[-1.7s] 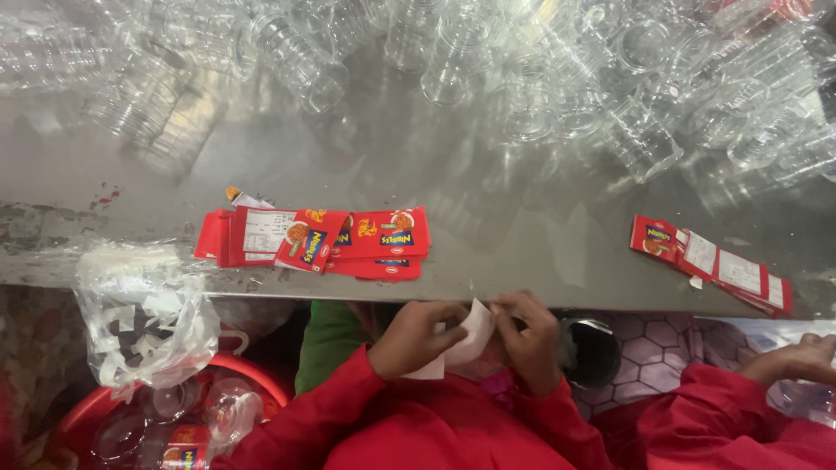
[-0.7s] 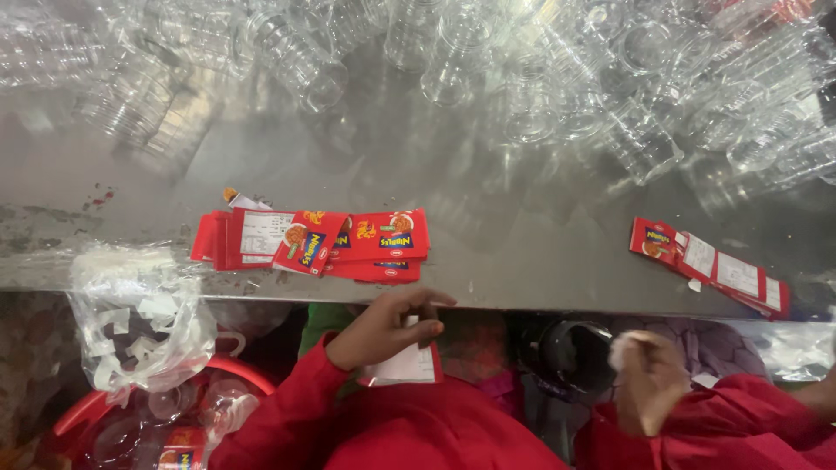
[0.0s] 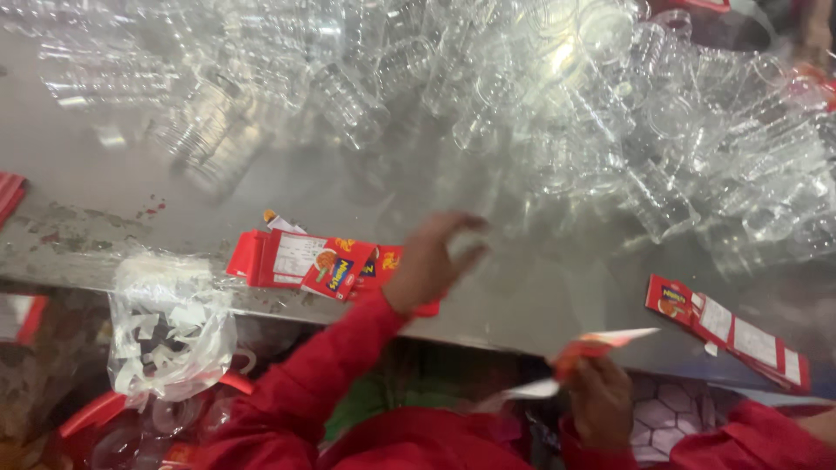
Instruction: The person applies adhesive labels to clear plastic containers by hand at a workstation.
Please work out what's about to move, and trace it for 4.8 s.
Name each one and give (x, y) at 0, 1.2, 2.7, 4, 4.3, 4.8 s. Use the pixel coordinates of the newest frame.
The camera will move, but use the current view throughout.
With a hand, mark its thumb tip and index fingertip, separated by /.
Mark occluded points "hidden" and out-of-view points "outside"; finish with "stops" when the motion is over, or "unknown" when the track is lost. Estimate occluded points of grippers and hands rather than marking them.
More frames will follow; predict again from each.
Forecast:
red adhesive label: (581, 355) (562, 368) (461, 333) outside hidden hidden
clear plastic jar: hidden (444, 352) (466, 296) outside hidden hidden
left hand: (483, 251)/(482, 227) (459, 290)/(443, 295) (424, 314)/(424, 300) (238, 440)/(219, 416) (352, 382)/(342, 357) (402, 301)/(403, 272)
right hand: (576, 364)/(565, 363) (584, 368)/(575, 363) (491, 374)/(487, 351) (496, 372)/(499, 348) (523, 382)/(531, 357) (525, 381)/(527, 358)

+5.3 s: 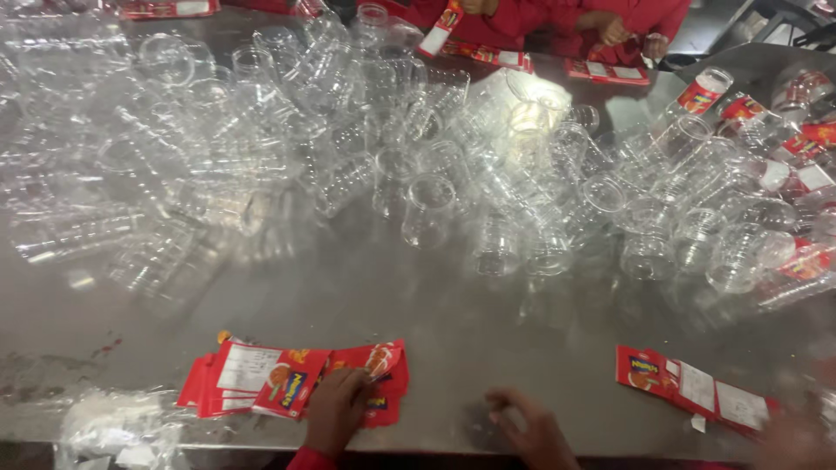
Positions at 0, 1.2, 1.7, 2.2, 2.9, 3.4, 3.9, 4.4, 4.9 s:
red adhesive label: (366, 368) (367, 350) (368, 365) outside outside (433, 458) outside outside outside
left hand: (368, 383)/(365, 375) (379, 372)/(377, 361) (377, 376)/(373, 372) (449, 467)/outside outside (422, 453)/(415, 455) outside outside outside
right hand: (496, 416)/(494, 394) (404, 210)/(420, 191) (484, 397)/(480, 385) (486, 466)/(474, 438) outside/(455, 462) outside/(452, 462) outside (470, 469)/(466, 461) outside/(466, 467)

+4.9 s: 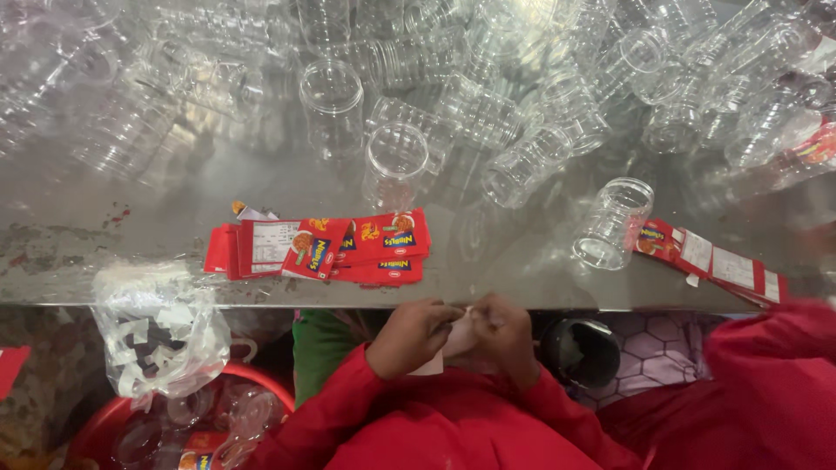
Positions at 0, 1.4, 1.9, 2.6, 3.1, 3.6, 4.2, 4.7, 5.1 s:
red adhesive label: (452, 342) (583, 286) (473, 362) (445, 305) (443, 283) (455, 318) (480, 227) stops
clear plastic jar: (396, 164) (375, 203) (440, 339) (448, 329) (444, 276) (459, 319) (488, 219) stops
red adhesive label: hidden hidden hidden hidden hidden hidden (386, 240) (409, 237) (453, 333)
left hand: (446, 326)/(460, 313) (385, 216)/(382, 214) (435, 339)/(434, 322) (420, 278)/(412, 287) (419, 293)/(413, 273) (445, 323)/(445, 294) (399, 268)/(399, 250) (398, 246)/(397, 255) (460, 337)/(451, 333)
right hand: (481, 313)/(479, 306) (581, 297)/(576, 285) (493, 349)/(500, 348) (462, 336)/(460, 294) (479, 331)/(474, 306) (480, 295)/(493, 281) (517, 270)/(551, 230) (488, 318)/(491, 279) (483, 319)/(475, 306)

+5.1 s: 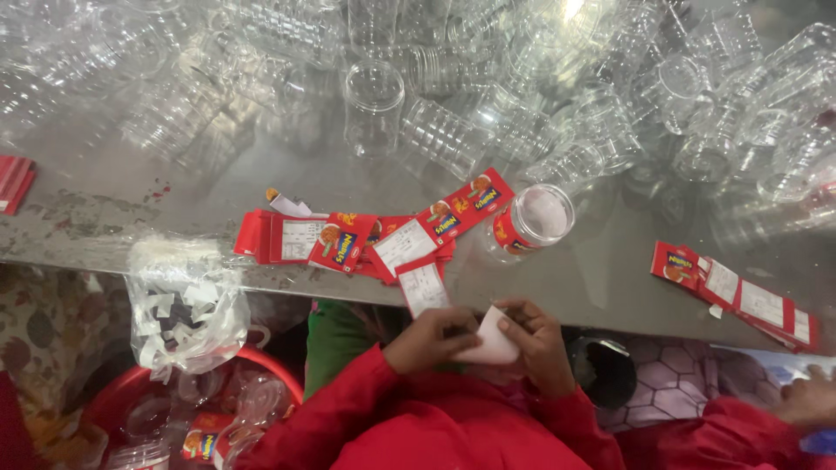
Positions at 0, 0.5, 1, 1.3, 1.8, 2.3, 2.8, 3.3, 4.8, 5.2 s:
red adhesive label: (470, 333) (451, 343) (434, 343) (402, 322) (269, 318) (389, 345) (465, 304) (475, 351) stops
left hand: (478, 337)/(469, 332) (464, 331)/(472, 315) (441, 322)/(451, 302) (396, 307)/(400, 284) (237, 326)/(237, 313) (390, 306)/(386, 299) (459, 258)/(445, 259) (483, 340)/(484, 335) (472, 336)/(493, 317) (480, 337)/(495, 322)
right hand: (503, 322)/(495, 308) (487, 317)/(484, 312) (460, 316)/(459, 305) (501, 267)/(497, 263) (427, 251)/(427, 240) (597, 362)/(600, 352) (465, 387)/(454, 358) (502, 320)/(495, 321) (524, 312)/(516, 315) (505, 333)/(505, 323)

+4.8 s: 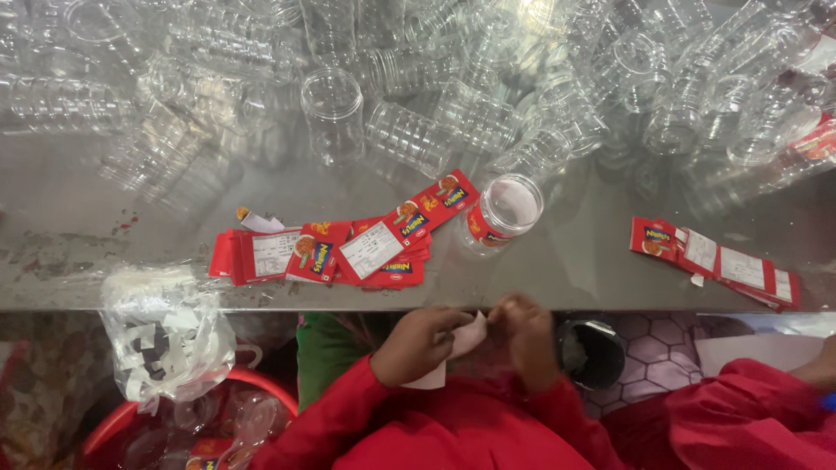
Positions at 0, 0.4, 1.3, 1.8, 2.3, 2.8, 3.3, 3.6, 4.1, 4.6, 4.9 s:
red adhesive label: (453, 346) (453, 349) (401, 358) (487, 394) (615, 298) (528, 331) (456, 348) (446, 335) (443, 291) (427, 298) (437, 323)
clear plastic jar: (333, 115) (333, 115) (333, 115) (333, 115) (333, 115) (433, 346) (443, 347) (449, 339) (445, 279) (437, 295) (443, 320)
left hand: (450, 338)/(469, 316) (458, 337)/(473, 320) (447, 321)/(461, 299) (534, 365)/(559, 333) (326, 143)/(313, 112) (438, 306)/(432, 277) (424, 326)/(410, 330) (433, 312)/(424, 283) (387, 276)/(397, 279) (413, 312)/(414, 285) (434, 322)/(427, 300)
right hand: (502, 307)/(494, 310) (484, 330)/(483, 321) (570, 352)/(570, 351) (515, 336)/(504, 328) (617, 301)/(609, 292) (550, 321)/(545, 321) (482, 330)/(489, 325) (475, 318)/(472, 304) (457, 338)/(454, 309) (467, 313)/(465, 300) (464, 298)/(477, 280)

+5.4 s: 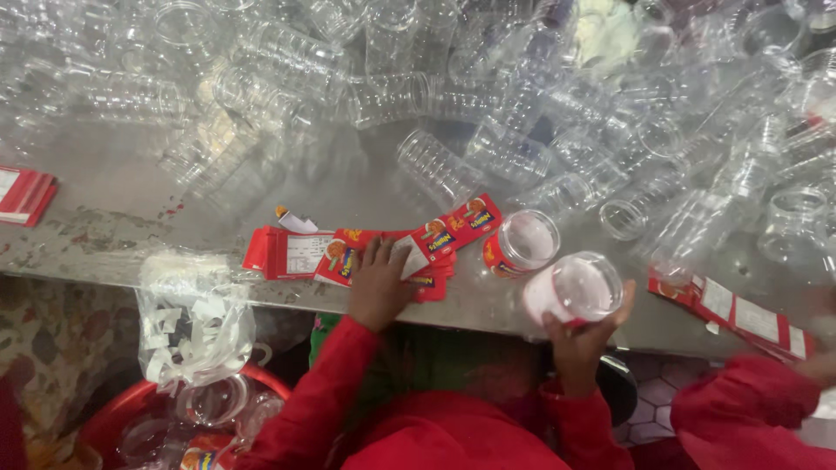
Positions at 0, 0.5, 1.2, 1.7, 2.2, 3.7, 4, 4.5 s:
red adhesive label: (567, 295) (588, 291) stops
clear plastic jar: (572, 292) (600, 291) stops
red adhesive label: (438, 238) (461, 274) (444, 333) (467, 381) (460, 376) (465, 376) (474, 359) (477, 354)
left hand: (419, 282)/(407, 246) (452, 352)/(444, 332) (483, 371)/(473, 359) (475, 358)/(480, 337) (469, 348)/(474, 330) (478, 358)/(483, 339) (472, 352)/(480, 335) (472, 349)/(481, 331)
right hand: (538, 317)/(597, 281) (484, 365)/(509, 312) (498, 364)/(494, 344) (492, 352)/(488, 332) (495, 343)/(493, 326) (496, 346)/(496, 331) (517, 335)/(513, 326) (540, 335)/(534, 334)

